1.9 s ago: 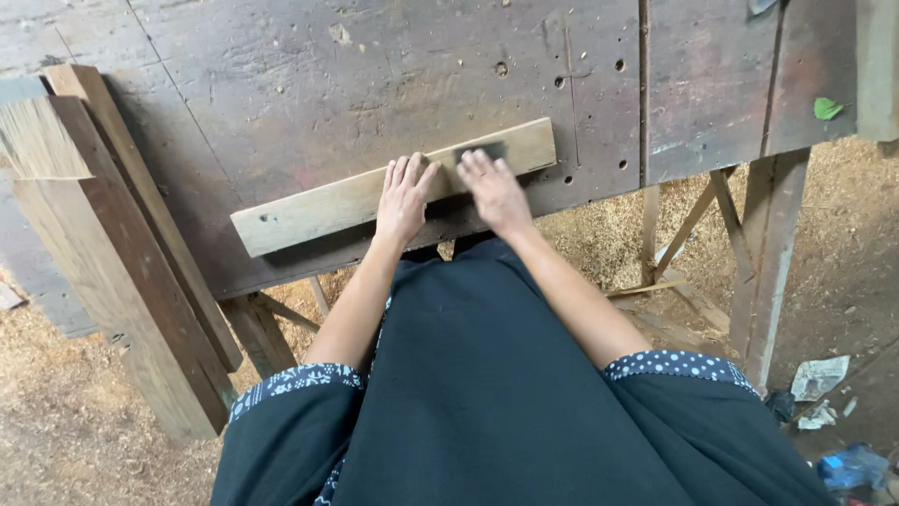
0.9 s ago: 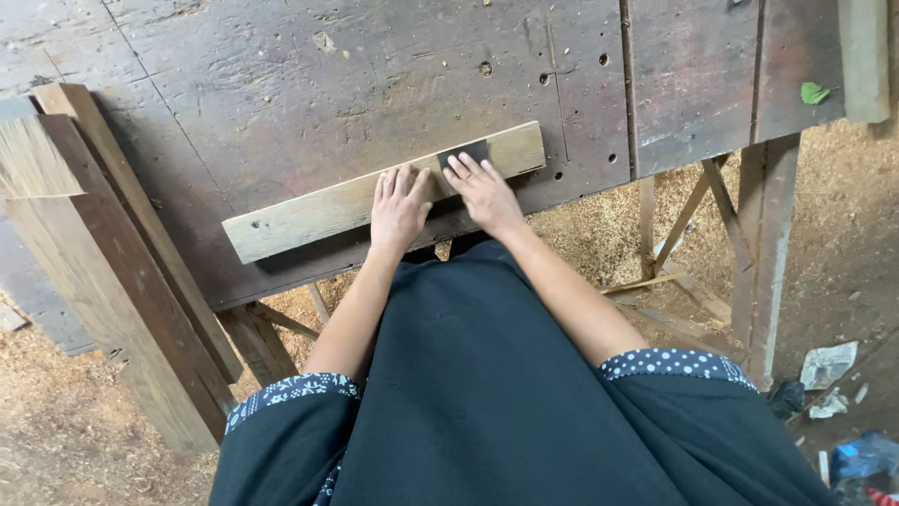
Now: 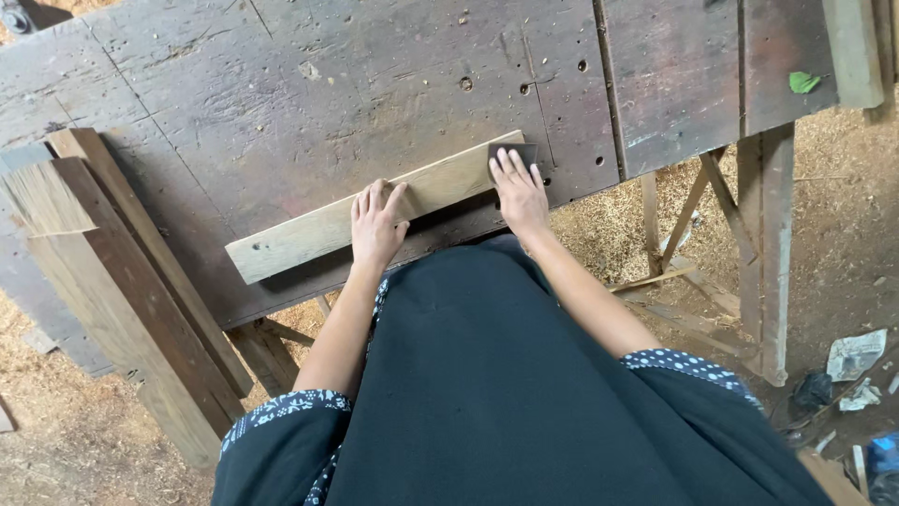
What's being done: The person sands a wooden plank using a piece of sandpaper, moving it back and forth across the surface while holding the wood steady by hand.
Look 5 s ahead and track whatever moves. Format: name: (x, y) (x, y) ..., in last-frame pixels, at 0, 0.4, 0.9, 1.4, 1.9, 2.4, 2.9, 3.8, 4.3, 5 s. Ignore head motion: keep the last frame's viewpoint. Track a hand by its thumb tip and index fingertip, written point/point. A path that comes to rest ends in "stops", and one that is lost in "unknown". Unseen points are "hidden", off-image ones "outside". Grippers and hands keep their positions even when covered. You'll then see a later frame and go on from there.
dark piece of sandpaper: (511, 160) (504, 167) (502, 170) (514, 158) (478, 161) (476, 157) (472, 161) (440, 178) (451, 167) (489, 165)
right hand: (500, 184)/(494, 160) (503, 193)/(496, 173) (490, 190)/(487, 186) (503, 175)/(503, 172) (465, 176)/(466, 181) (478, 176)/(470, 162) (470, 182)/(463, 164) (452, 200)/(443, 193) (447, 195)/(446, 182) (489, 186)/(484, 171)

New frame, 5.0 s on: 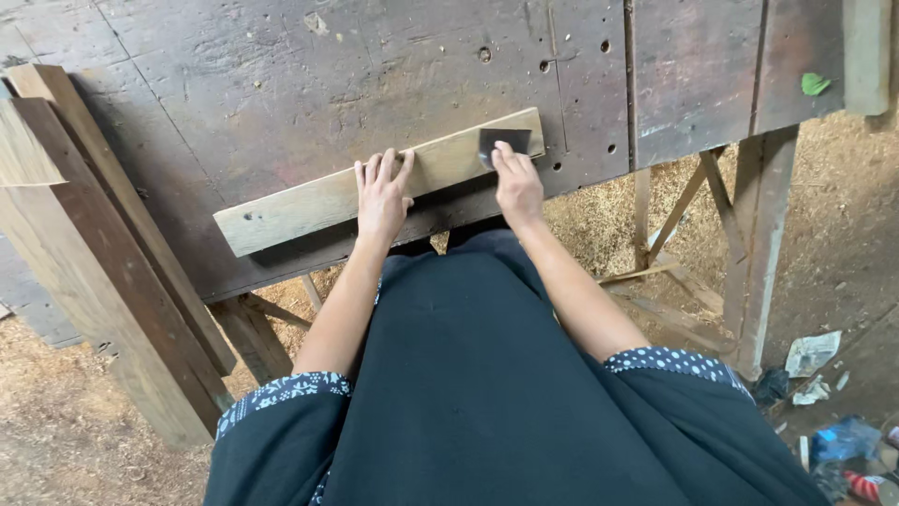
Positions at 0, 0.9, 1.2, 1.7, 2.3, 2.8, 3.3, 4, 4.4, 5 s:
dark piece of sandpaper: (504, 146) (498, 160) (514, 157) (536, 141) (473, 135) (446, 161) (492, 146) (520, 140) (510, 144) (507, 142)
left hand: (406, 204)/(409, 153) (407, 200)/(412, 150) (414, 194)/(416, 152) (413, 195)/(415, 153) (413, 193)/(419, 152) (407, 192)/(414, 154) (407, 200)/(413, 150) (406, 200)/(416, 150) (412, 204)/(417, 150) (418, 199)/(431, 151)
right hand: (503, 168)/(498, 152) (493, 179)/(487, 158) (502, 172)/(502, 155) (518, 148)/(529, 127) (462, 153)/(455, 125) (454, 183)/(434, 158) (487, 172)/(475, 144) (504, 162)/(500, 138) (499, 160)/(493, 134) (493, 163)/(489, 135)

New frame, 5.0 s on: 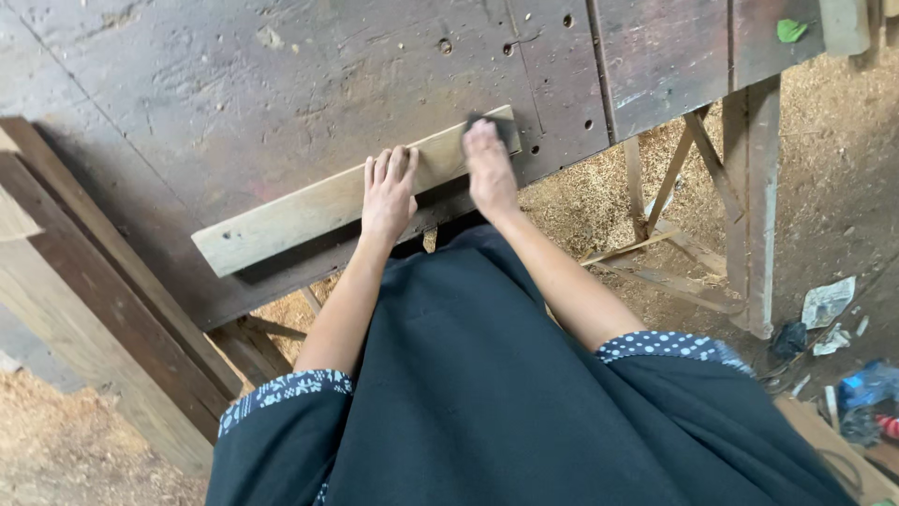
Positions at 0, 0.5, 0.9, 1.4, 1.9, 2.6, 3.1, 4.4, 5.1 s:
light wooden plank with a hole: (360, 191) (366, 191) (367, 191) (374, 181) (374, 177) (386, 169) (379, 167) (379, 171) (373, 174)
dark piece of sandpaper: (487, 132) (454, 163) (458, 161) (470, 149) (432, 161) (437, 151) (412, 156) (423, 160) (424, 165)
left hand: (404, 198)/(412, 148) (405, 201)/(418, 151) (404, 200)/(417, 150) (366, 214)/(353, 156) (368, 210)/(357, 151) (382, 204)/(369, 163) (363, 201)/(371, 156) (368, 196)/(375, 154) (378, 186)/(373, 150)
right hand: (476, 155)/(468, 127) (459, 194)/(442, 175) (465, 188)/(450, 170) (465, 174)/(460, 168) (440, 189)/(431, 167) (452, 169)/(426, 145) (421, 180)/(397, 155) (431, 189)/(412, 160) (430, 192)/(407, 164)

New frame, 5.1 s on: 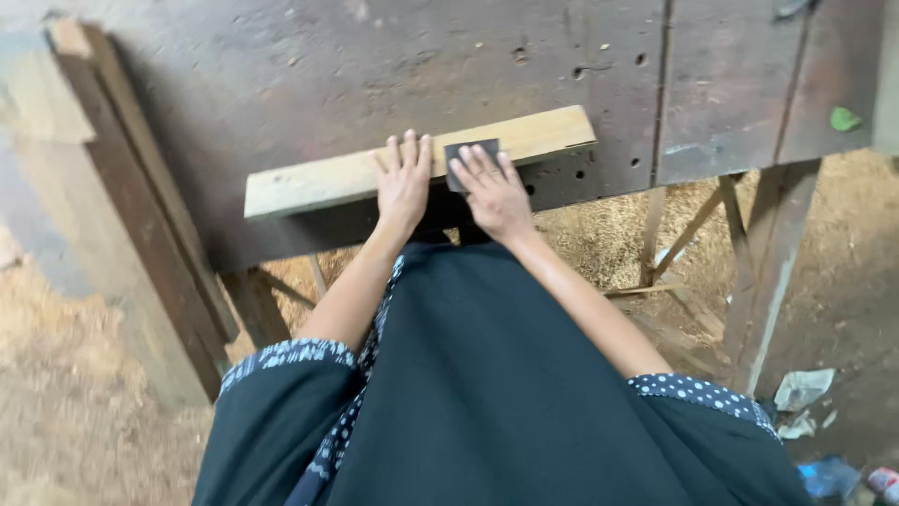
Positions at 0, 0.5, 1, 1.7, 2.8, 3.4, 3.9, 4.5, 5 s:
light wooden plank with a hole: (417, 162) (420, 161) (405, 164) (418, 166) (408, 159) (408, 157) (415, 152) (408, 166) (407, 178)
dark piece of sandpaper: (472, 162) (476, 164) (553, 143) (491, 160) (475, 157) (552, 131) (503, 142) (572, 147) (514, 156)
left hand: (420, 175)/(422, 139) (421, 177)/(425, 136) (415, 182)/(433, 136) (424, 176)/(438, 135) (435, 168)/(446, 137) (429, 166)/(443, 133) (437, 162)/(452, 132) (452, 200)/(442, 131) (454, 204)/(443, 141)
right hand: (473, 190)/(456, 158) (482, 195)/(466, 162) (530, 173)/(531, 142) (493, 187)/(478, 159) (474, 189)/(463, 158) (523, 152)/(520, 128) (494, 165)/(492, 137) (547, 151)/(549, 134) (508, 174)/(506, 162)

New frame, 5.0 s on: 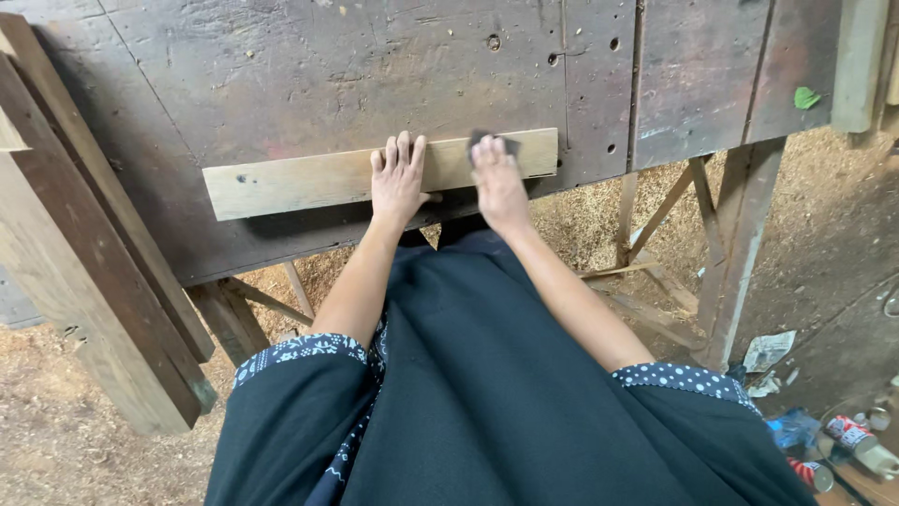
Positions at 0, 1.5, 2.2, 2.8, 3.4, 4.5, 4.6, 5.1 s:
light wooden plank with a hole: (384, 173) (393, 168) (408, 162) (401, 162) (385, 163) (397, 158) (398, 166) (389, 163)
dark piece of sandpaper: (492, 149) (491, 133) (492, 129) (439, 143) (424, 148) (413, 157) (395, 166) (411, 165)
left hand: (432, 199)/(420, 134) (427, 186)/(423, 127) (409, 193)/(401, 135) (399, 195)/(384, 135) (356, 197)/(338, 161) (349, 198)/(334, 158) (351, 202)/(335, 160) (349, 211)/(326, 163)
right hand: (486, 167)/(484, 156) (476, 158)/(474, 132) (469, 153)/(471, 123) (437, 171)/(427, 142) (417, 183)/(406, 151) (400, 183)/(390, 154) (395, 184)/(379, 156) (411, 188)/(392, 163)

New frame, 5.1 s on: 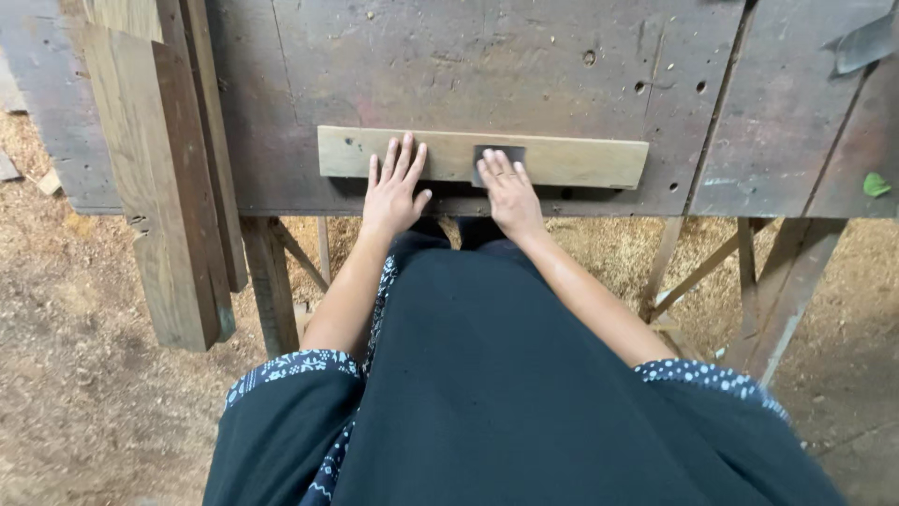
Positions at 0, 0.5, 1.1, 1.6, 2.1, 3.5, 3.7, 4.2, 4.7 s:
light wooden plank with a hole: (480, 157) (492, 162) (502, 158) stops
dark piece of sandpaper: (499, 164) (495, 148) (494, 158) (493, 152) (481, 161) (544, 132) (485, 139) (462, 151) (455, 161)
left hand: (429, 195)/(422, 145) (427, 189)/(412, 145) (423, 195)/(411, 145) (425, 199)/(412, 143) (417, 193)/(426, 141) (416, 191)/(417, 136) stops
right hand: (492, 186)/(481, 158) (477, 170)/(477, 141) (473, 183)/(467, 156) (481, 175)/(474, 147) (474, 179)/(467, 151) (528, 140)/(526, 125) (486, 152)/(478, 133) (463, 167)/(454, 144) (461, 186)/(451, 164)

